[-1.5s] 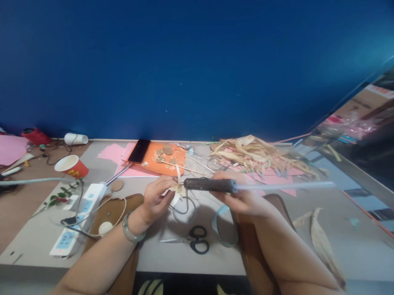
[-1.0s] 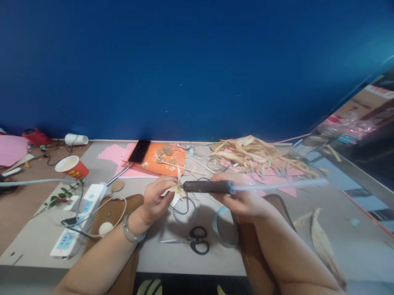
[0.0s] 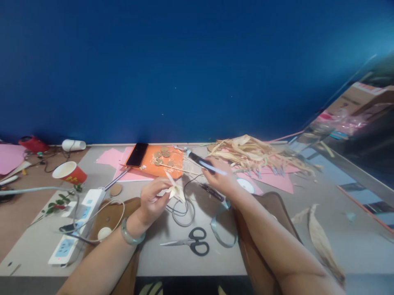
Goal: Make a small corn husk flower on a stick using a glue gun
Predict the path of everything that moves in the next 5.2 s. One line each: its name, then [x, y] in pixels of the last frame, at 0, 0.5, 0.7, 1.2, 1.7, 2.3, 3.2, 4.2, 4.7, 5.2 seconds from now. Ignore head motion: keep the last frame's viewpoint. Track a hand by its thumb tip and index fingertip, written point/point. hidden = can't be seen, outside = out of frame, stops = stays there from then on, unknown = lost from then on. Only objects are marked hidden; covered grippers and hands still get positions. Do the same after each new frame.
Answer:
black hot glue gun: [201, 162] [193, 169] [190, 172] [195, 170] stops
corn husk flower: [175, 188] [168, 177] [175, 182] [184, 190] [183, 189] [183, 189] [179, 178] [185, 185] [185, 186] [186, 191]
left hand: [172, 189]/[173, 190] [170, 181]/[170, 185] [174, 186]/[174, 189] [182, 191]/[184, 192] [182, 191]/[184, 193] [182, 190]/[182, 194] [184, 186]/[183, 190] [184, 191]/[184, 198] [186, 193]/[185, 201] [183, 196]/[186, 199]
right hand: [204, 169]/[202, 162] [200, 176]/[197, 168] [198, 179]/[196, 172] [190, 188]/[185, 184] [190, 192]/[186, 187] [189, 194]/[185, 188] [188, 186]/[193, 187] [186, 192]/[189, 190] [188, 193]/[190, 191] [188, 194]/[190, 193]

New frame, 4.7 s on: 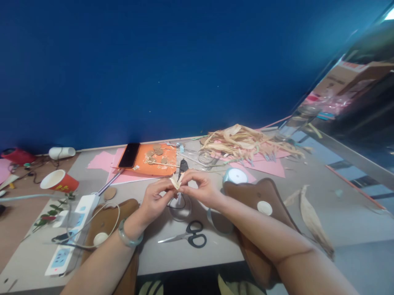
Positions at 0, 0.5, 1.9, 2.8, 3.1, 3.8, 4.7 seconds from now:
corn husk flower: [177, 182] [178, 187] [166, 175] [172, 184] [173, 184] [175, 187] [158, 165]
left hand: [178, 189]/[178, 197] [175, 192]/[179, 195] [171, 181]/[173, 186] [172, 191]/[175, 193] [174, 190]/[176, 189] [175, 191]/[176, 192] [162, 174]/[161, 179]
right hand: [179, 189]/[181, 187] [178, 191]/[181, 189] [174, 189]/[171, 185] [173, 192]/[174, 196] [174, 190]/[175, 194] [176, 192]/[175, 197] [187, 160]/[188, 163]

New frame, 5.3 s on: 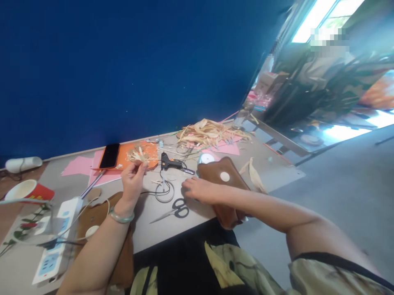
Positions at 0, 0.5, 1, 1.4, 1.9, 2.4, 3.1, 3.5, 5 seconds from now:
corn husk flower: [140, 156] [140, 156] [153, 162] [152, 162] [150, 158] [147, 159] [148, 159] [149, 159] [152, 158]
light blue ribbon: [195, 178] [199, 169] [184, 171] [163, 170] [159, 169] [163, 176] [167, 172] [167, 172] [189, 156]
left hand: [146, 163]/[145, 167] [145, 162]/[145, 166] [155, 167]/[154, 172] [156, 167]/[155, 173] [154, 166]/[153, 172] [151, 165]/[152, 169] [152, 166]/[150, 169] [152, 167]/[151, 168] [154, 164]/[154, 171]
right hand: [193, 195]/[190, 196] [180, 153]/[180, 152] [165, 158]/[170, 164] [172, 168]/[168, 162] [158, 165]/[157, 166] [154, 160]/[156, 162] [154, 159]/[156, 162] [154, 160]/[155, 162] [154, 162]/[153, 165]

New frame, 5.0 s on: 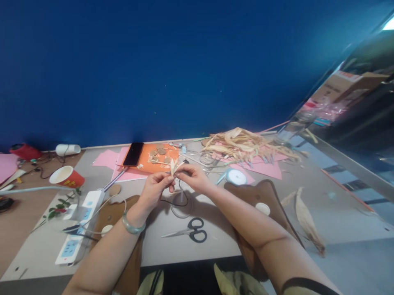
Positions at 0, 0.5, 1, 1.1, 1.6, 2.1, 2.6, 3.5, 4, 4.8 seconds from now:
black hot glue gun: [186, 170] [186, 170] [186, 170] [186, 170] [186, 170] [186, 170] [186, 170] [206, 136] [178, 168] [173, 173]
corn husk flower: [174, 168] [175, 167] [176, 167] [176, 167] [173, 167] [165, 161] [166, 163] [156, 158] [156, 157] [160, 158]
light blue ribbon: [220, 179] [220, 178] [220, 179] [220, 179] [220, 178] [188, 177] [182, 179] [184, 175] [171, 170] [211, 174]
left hand: [175, 176]/[173, 183] [174, 175]/[172, 170] [173, 176]/[174, 184] [172, 176]/[174, 183] [172, 173]/[172, 176] [166, 169]/[165, 173] [166, 172]/[165, 175] [157, 167]/[155, 170] [156, 165]/[156, 167] [157, 167]/[157, 165]
right hand: [175, 174]/[174, 176] [174, 174]/[174, 176] [174, 174]/[175, 176] [174, 173]/[175, 176] [173, 173]/[176, 174] [189, 161]/[189, 161] [190, 177]/[190, 167] [204, 144]/[205, 143] [181, 175]/[183, 178] [176, 180]/[176, 176]

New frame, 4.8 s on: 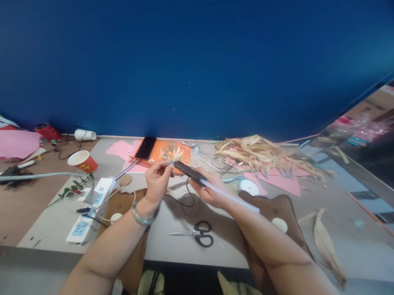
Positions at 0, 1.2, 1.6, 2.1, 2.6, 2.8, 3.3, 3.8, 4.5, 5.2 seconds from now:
black hot glue gun: [190, 173] [189, 173] [190, 173] [188, 174] [188, 174] [190, 174] [246, 142] [226, 155] [226, 160] [226, 160]
corn husk flower: [175, 156] [176, 156] [176, 155] [176, 155] [175, 156] [174, 155] [172, 154] [178, 168] [200, 207] [201, 215]
light blue ribbon: [229, 179] [229, 179] [229, 179] [230, 179] [230, 179] [230, 180] [201, 176] [204, 184] [220, 206] [221, 205]
left hand: [172, 164]/[171, 162] [172, 165]/[171, 162] [172, 164]/[172, 162] [172, 164]/[172, 163] [173, 165]/[173, 164] [171, 164]/[171, 166] [171, 165]/[168, 167] [174, 178]/[171, 180] [192, 203]/[194, 201] [192, 208]/[195, 206]
right hand: [191, 180]/[190, 176] [192, 182]/[194, 181] [193, 182]/[194, 180] [193, 183]/[193, 181] [192, 183]/[192, 180] [193, 182]/[192, 179] [226, 148]/[224, 147] [223, 162]/[227, 154] [210, 167]/[209, 167] [205, 162]/[204, 161]

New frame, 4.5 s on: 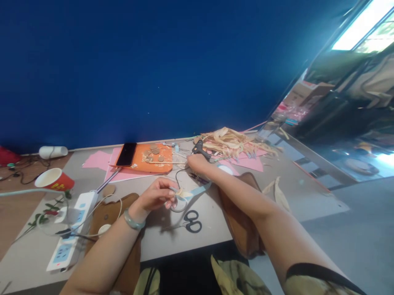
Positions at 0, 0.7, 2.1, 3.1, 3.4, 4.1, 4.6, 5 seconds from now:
corn husk flower: [183, 196] [184, 202] [186, 211] [160, 164] [155, 162] [154, 159] [170, 166] [163, 161]
light blue ribbon: [198, 191] [199, 189] [196, 193] [186, 177] [183, 171] [180, 170] [191, 164] [183, 174]
thin wooden stick: [166, 162] [166, 162] [164, 160] [168, 189] [171, 189] [163, 189] stops
left hand: [175, 194]/[177, 192] [175, 198]/[178, 196] [176, 206]/[180, 204] [157, 173]/[155, 174] [154, 171]/[150, 174] [152, 167]/[148, 171] [163, 173]/[162, 173] [159, 169]/[157, 169]
right hand: [191, 162]/[190, 162] [186, 157]/[185, 157] [180, 161]/[181, 158] [201, 160]/[201, 159] [181, 189]/[179, 186] unknown

